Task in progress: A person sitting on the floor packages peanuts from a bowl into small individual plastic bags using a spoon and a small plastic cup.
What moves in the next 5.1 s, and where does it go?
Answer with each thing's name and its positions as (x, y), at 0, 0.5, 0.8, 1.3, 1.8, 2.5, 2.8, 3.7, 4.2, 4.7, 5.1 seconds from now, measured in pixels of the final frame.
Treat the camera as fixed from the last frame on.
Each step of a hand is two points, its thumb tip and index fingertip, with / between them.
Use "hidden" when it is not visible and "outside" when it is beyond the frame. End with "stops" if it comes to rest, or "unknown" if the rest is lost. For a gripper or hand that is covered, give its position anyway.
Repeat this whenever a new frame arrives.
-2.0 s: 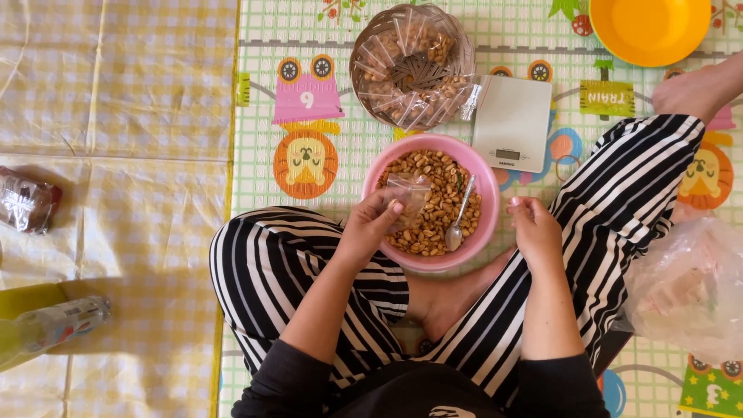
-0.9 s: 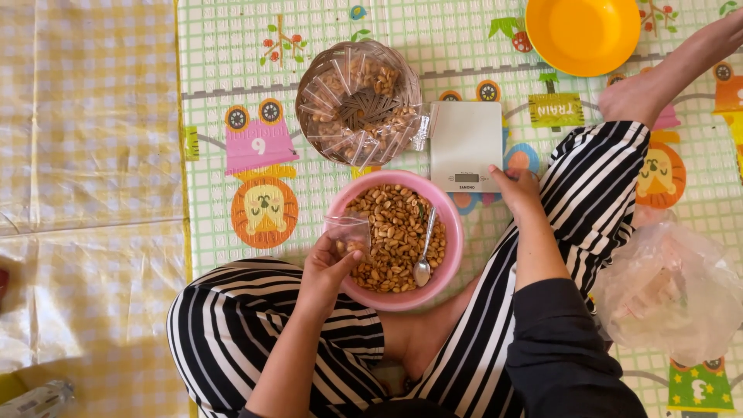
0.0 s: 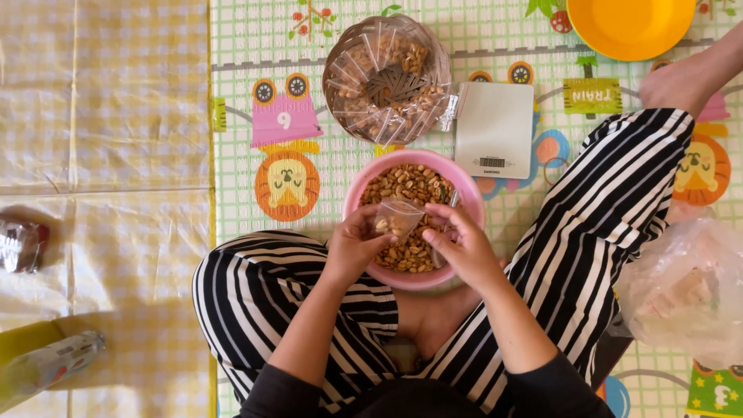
small clear plastic bag of peanuts: (395, 221) (409, 216) (411, 218) (411, 218) (409, 232) (516, 158) (517, 132) (507, 132) stops
left hand: (399, 240)/(386, 205) (406, 247)/(400, 223) (406, 247)/(400, 230) (404, 244)/(399, 223) (411, 263)/(402, 235) (399, 245)/(395, 220) (393, 238)/(391, 219) (385, 232)/(382, 213) (347, 216)/(358, 243) (354, 222)/(333, 197) (343, 215)/(368, 229)
right hand: (424, 232)/(429, 207) (419, 225)/(414, 223) (417, 224)/(417, 217) (419, 222)/(422, 214) (408, 239)/(407, 219) (518, 156)/(523, 156) (519, 129)/(524, 126) (576, 107)/(598, 96) (688, 151)/(673, 149) (666, 151)/(658, 149) (651, 134)/(628, 146)

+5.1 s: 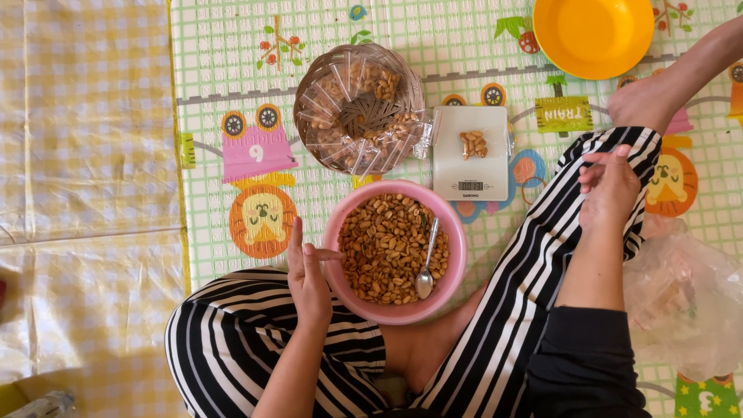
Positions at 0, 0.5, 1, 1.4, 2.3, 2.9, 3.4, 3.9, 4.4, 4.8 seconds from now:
small clear plastic bag of peanuts: (481, 144) (481, 144) (481, 144) (480, 144) (505, 157) (392, 288) (378, 307) (381, 310) (342, 263) (343, 256)
left hand: (312, 246)/(341, 257) (336, 247)/(330, 243) (289, 251)/(318, 222) (292, 251)/(320, 225) (299, 242)/(319, 226) (413, 313)/(378, 251) (405, 312)/(385, 263) (386, 297)/(396, 262) (362, 270)/(355, 238) (364, 268)/(350, 229)
right hand: (618, 144)/(597, 155) (528, 160)/(535, 150) (505, 154)/(517, 143) (511, 152)/(516, 144) (511, 156)/(516, 153) (408, 285)/(410, 287) (391, 309)/(385, 301) (385, 296)/(390, 294) (444, 215)/(434, 207) (445, 211)/(432, 211)

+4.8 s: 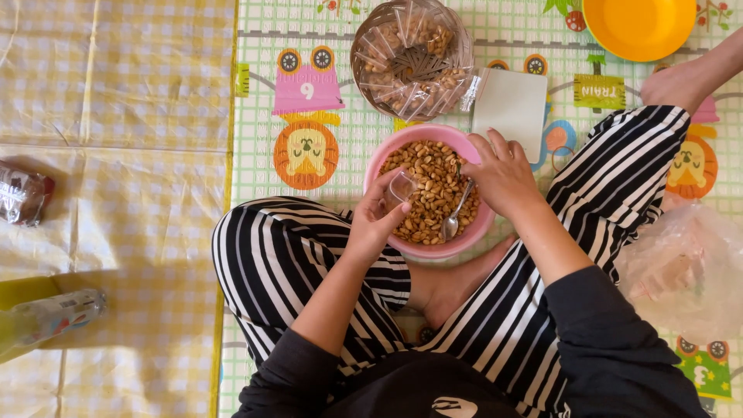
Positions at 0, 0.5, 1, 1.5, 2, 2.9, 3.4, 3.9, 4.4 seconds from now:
metal spoon: (459, 208) (469, 195) (471, 209) (464, 183) (465, 184) (471, 184) (471, 184) (473, 185) (461, 197)
left hand: (412, 209)/(403, 172) (406, 201)/(392, 167) (404, 197)/(390, 166) (403, 198)/(391, 168) (404, 198)/(391, 168) (407, 202)/(396, 171) (411, 204)/(397, 172) (423, 213)/(407, 178) (430, 219)/(417, 181)
right hand: (482, 176)/(469, 176) (488, 185)/(486, 181) (491, 191)/(482, 192) (501, 181)/(486, 182) (501, 178)/(488, 180) (510, 180)/(496, 178) (510, 179)/(497, 177) (519, 180)/(505, 179) (502, 200)/(488, 196)

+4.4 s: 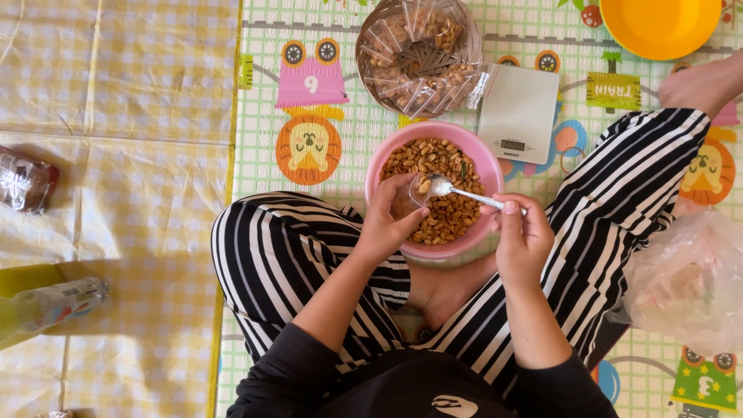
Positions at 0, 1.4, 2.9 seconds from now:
left hand: (435, 216)/(422, 177) (420, 204)/(402, 169) (424, 213)/(412, 175)
right hand: (509, 198)/(495, 194) (497, 183)/(486, 185) (486, 213)/(482, 206)

